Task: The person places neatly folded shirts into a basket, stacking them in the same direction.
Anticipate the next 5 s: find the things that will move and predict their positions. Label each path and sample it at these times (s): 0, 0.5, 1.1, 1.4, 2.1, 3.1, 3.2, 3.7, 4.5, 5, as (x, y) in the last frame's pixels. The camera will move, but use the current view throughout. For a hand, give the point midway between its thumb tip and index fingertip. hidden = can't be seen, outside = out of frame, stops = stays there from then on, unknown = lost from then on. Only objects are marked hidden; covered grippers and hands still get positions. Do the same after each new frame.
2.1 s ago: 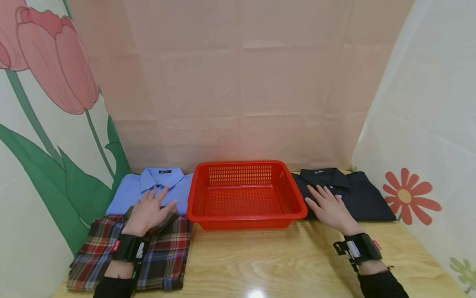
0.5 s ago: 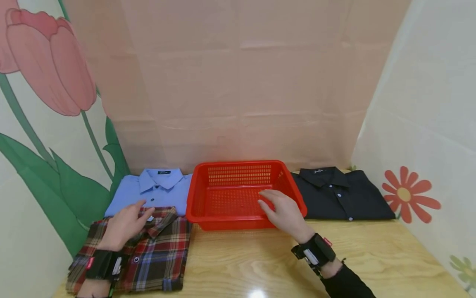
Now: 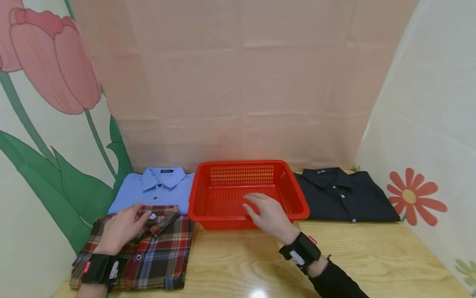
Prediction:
folded plaid shirt: (141, 250) (141, 250) (141, 250) (141, 250) (141, 250) (141, 250) (141, 250) (141, 249) (139, 247) (139, 237)
left hand: (160, 210) (155, 210) (144, 222) (139, 218) (128, 226) (119, 229) (119, 229) (120, 232) (117, 230) (121, 232)
right hand: (254, 203) (248, 204) (234, 207) (229, 209) (210, 221) (205, 252) (205, 252) (196, 248) (182, 233) (179, 227)

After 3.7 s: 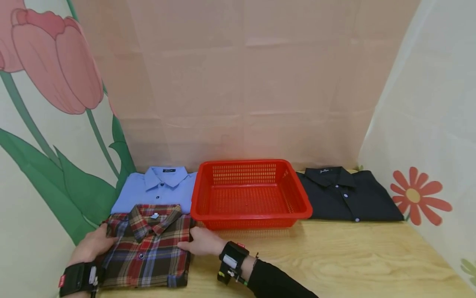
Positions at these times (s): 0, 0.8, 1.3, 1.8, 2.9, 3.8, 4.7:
folded plaid shirt: (144, 248) (142, 246) (142, 236) (148, 221) (187, 195) stops
left hand: (123, 231) (120, 229) (124, 231) (130, 215) (161, 187) (161, 184) (165, 189)
right hand: (198, 247) (185, 232) (182, 226) (188, 215) (236, 176) stops

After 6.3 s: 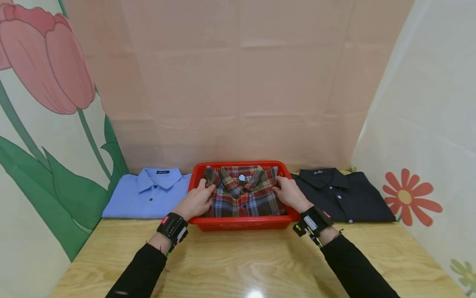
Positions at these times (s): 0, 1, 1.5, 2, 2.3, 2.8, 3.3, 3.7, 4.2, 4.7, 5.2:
left hand: (227, 192) (226, 199) (227, 203) (226, 206) (230, 197) (228, 191) (222, 193) (217, 198) (216, 198) (207, 197) (193, 200)
right hand: (285, 185) (285, 186) (275, 198) (279, 207) (274, 200) (273, 193) (273, 194) (269, 197) (258, 199) (242, 200) (218, 209)

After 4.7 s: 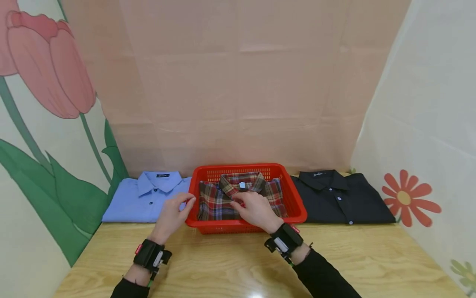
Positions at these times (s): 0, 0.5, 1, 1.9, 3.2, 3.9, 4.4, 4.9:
folded light blue shirt: (150, 199) (150, 199) (150, 199) (150, 199) (151, 199) (148, 208) stops
left hand: (207, 200) (193, 203) (176, 210) (170, 216) (173, 215) (167, 214) (138, 212) (132, 214)
right hand: (242, 202) (218, 211) (199, 224) (179, 245) (187, 232) (187, 230) (189, 224) (189, 224)

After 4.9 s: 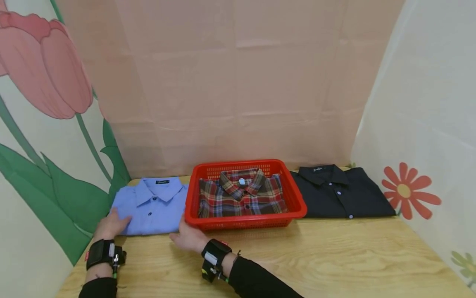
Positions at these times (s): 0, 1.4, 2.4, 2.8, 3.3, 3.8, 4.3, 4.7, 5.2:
folded light blue shirt: (150, 209) (147, 218) (143, 209) (141, 205) (143, 200) (150, 193) (161, 189) (171, 185) (178, 184)
left hand: (133, 213) (134, 217) (127, 204) (124, 201) (129, 199) (133, 192) (142, 190) (152, 187) (159, 185)
right hand: (189, 222) (181, 219) (170, 215) (168, 212) (169, 208) (178, 202) (196, 191) (210, 187) (221, 182)

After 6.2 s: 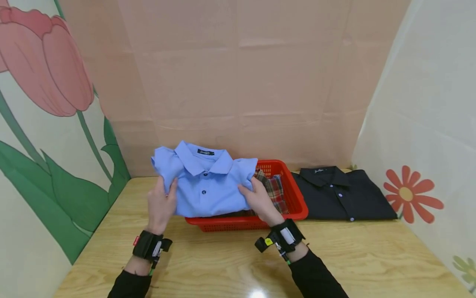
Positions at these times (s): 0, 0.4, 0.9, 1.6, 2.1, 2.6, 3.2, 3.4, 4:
folded light blue shirt: (205, 182) (218, 177) (231, 181) (239, 190) (241, 193) stops
left hand: (186, 180) (200, 175) (213, 178) (221, 193) (219, 184) (222, 191) (221, 194) (217, 192) (217, 190)
right hand: (251, 180) (263, 176) (277, 177) (283, 185) (291, 177) (286, 189) (288, 197) (290, 195) (291, 190)

